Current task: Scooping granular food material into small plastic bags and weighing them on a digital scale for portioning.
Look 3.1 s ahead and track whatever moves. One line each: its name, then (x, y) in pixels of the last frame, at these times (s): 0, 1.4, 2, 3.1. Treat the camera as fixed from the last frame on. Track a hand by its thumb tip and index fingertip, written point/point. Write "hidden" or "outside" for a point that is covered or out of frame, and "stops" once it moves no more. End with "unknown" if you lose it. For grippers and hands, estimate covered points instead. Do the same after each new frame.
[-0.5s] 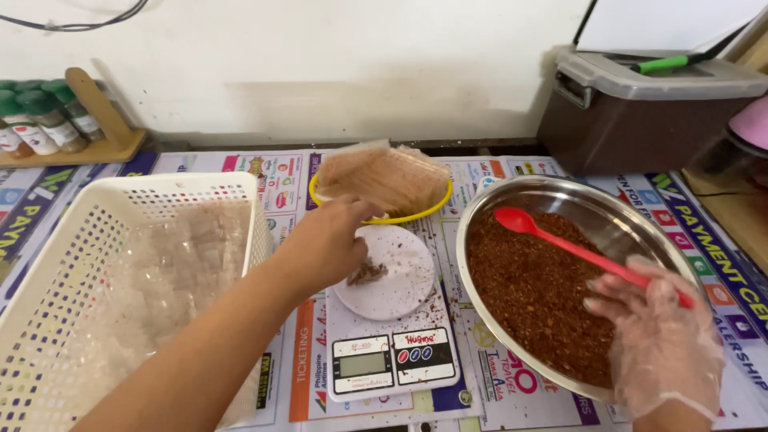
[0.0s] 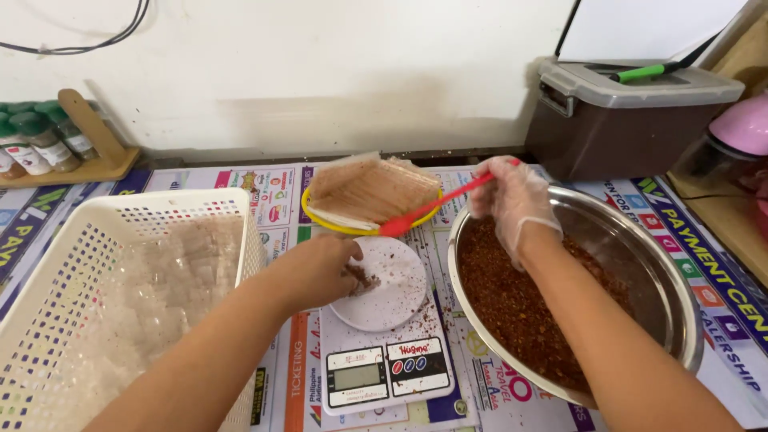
red plastic spoon: (446, 197) (489, 201) (465, 194) (482, 195)
left hand: (348, 278)/(356, 259) (379, 280)/(367, 260) (364, 287)/(368, 256) (335, 244)/(347, 228)
right hand: (498, 156)/(482, 164) (534, 160)/(521, 169) (506, 165)/(491, 172) (524, 153)/(513, 167)

